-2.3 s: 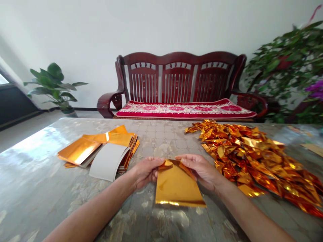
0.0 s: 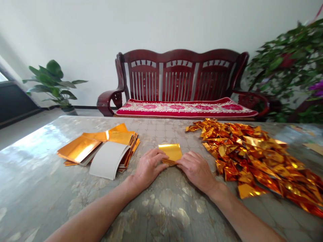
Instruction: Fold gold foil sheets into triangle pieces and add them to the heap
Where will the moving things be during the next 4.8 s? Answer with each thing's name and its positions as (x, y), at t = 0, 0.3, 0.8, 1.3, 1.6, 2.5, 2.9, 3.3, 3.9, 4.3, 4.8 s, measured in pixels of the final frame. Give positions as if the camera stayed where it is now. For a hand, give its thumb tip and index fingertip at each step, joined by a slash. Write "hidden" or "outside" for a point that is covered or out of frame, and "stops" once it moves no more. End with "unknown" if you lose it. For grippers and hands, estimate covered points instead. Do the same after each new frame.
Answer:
left hand: (167, 163)/(169, 159) (165, 161)/(163, 166) (163, 160)/(163, 163) (164, 160)/(163, 159) (164, 160)/(163, 159) (164, 161)/(163, 158) (164, 162)/(163, 160) (165, 162)/(165, 161) (165, 176)/(171, 165) (159, 177)/(166, 166) (158, 172)/(160, 172)
right hand: (178, 164)/(176, 164) (177, 164)/(174, 163) (178, 161)/(177, 165) (178, 160)/(178, 164) (179, 161)/(178, 164) (178, 162)/(179, 164) (178, 162)/(178, 164) (177, 163)/(178, 163) (183, 174)/(174, 166) (188, 176)/(179, 170) (182, 168)/(184, 171)

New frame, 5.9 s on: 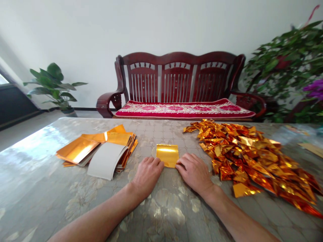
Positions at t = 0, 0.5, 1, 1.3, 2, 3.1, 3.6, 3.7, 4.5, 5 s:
left hand: (160, 169)/(162, 168) (159, 167)/(160, 166) (160, 157)/(159, 162) (165, 157)/(163, 158) (163, 166)/(166, 162) (161, 162)/(162, 164) (160, 160)/(161, 158) (160, 160)/(161, 158) (161, 161)/(161, 157) (163, 164)/(166, 163)
right hand: (177, 164)/(179, 165) (180, 163)/(180, 168) (182, 156)/(181, 145) (176, 164)/(173, 158) (179, 160)/(174, 159) (176, 162)/(175, 165) (176, 161)/(175, 162) stops

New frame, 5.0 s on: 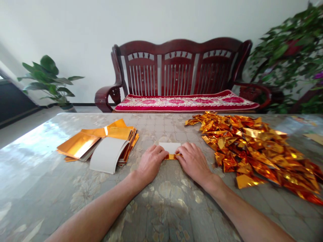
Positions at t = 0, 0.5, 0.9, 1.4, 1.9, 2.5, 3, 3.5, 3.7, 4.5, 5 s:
gold foil sheet with white back: (170, 151) (170, 151) (170, 151) (169, 158) (167, 169) (167, 169) (167, 159) (169, 161) (169, 162) (170, 159) (168, 156)
left hand: (165, 157)/(168, 156) (163, 167)/(168, 161) (161, 168)/(166, 159) (160, 157)/(165, 153) (163, 157)/(170, 148) (164, 156)/(167, 146) (169, 173)/(173, 166) (167, 174)/(166, 163) (164, 171)/(166, 163) (164, 164)/(165, 164) (164, 160)/(162, 165)
right hand: (177, 155)/(178, 154) (178, 161)/(177, 161) (184, 158)/(181, 161) (168, 182)/(162, 181) (179, 161)/(171, 163) (175, 161)/(169, 161) (177, 161)/(175, 161) (177, 167)/(174, 161) (176, 165)/(174, 161) (173, 169)/(173, 158) (176, 159)/(175, 158)

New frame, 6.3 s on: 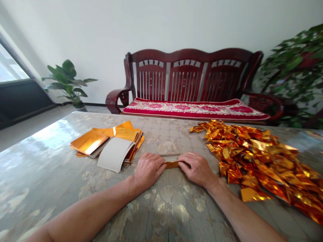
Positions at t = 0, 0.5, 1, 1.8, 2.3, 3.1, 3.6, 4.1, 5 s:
gold foil sheet with white back: (171, 162) (171, 160) (170, 160) (170, 160) (170, 161) (172, 160) (171, 161) (169, 161) (177, 160)
left hand: (165, 164)/(164, 165) (163, 162)/(162, 165) (162, 160)/(160, 162) (160, 159)/(159, 161) (161, 159)/(160, 160) (166, 170)/(171, 165) (171, 179)/(174, 164) (164, 175)/(167, 163) (172, 178)/(177, 173)
right hand: (180, 161)/(178, 162) (181, 159)/(179, 163) (180, 158)/(179, 162) (179, 158)/(180, 162) (179, 158)/(180, 161) (180, 158)/(180, 159) (179, 162)/(174, 161) (178, 170)/(171, 166) (185, 163)/(180, 163)

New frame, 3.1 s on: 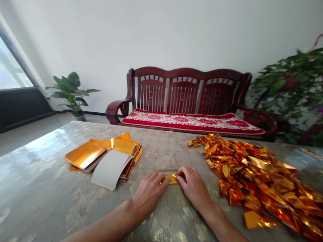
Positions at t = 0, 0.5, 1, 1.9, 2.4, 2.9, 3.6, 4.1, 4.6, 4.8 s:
gold foil sheet with white back: (171, 177) (169, 178) (168, 178) (176, 177) (177, 176) (177, 176) (177, 173) (175, 170) (172, 169) (172, 169)
left hand: (164, 188)/(169, 183) (170, 199)/(172, 182) (162, 194)/(166, 181) (170, 198)/(176, 192) (168, 190)/(173, 187) (168, 189)/(172, 188) (170, 184)/(172, 185) (169, 180)/(169, 184) (160, 175)/(168, 177) (160, 176)/(168, 177)
right hand: (179, 175)/(179, 176) (178, 180)/(173, 179) (177, 189)/(169, 184) (184, 182)/(179, 181) (179, 186)/(176, 184) (181, 185)/(178, 187) (179, 182)/(178, 186) (173, 180)/(174, 183) (173, 175)/(173, 179) (174, 174)/(175, 178)

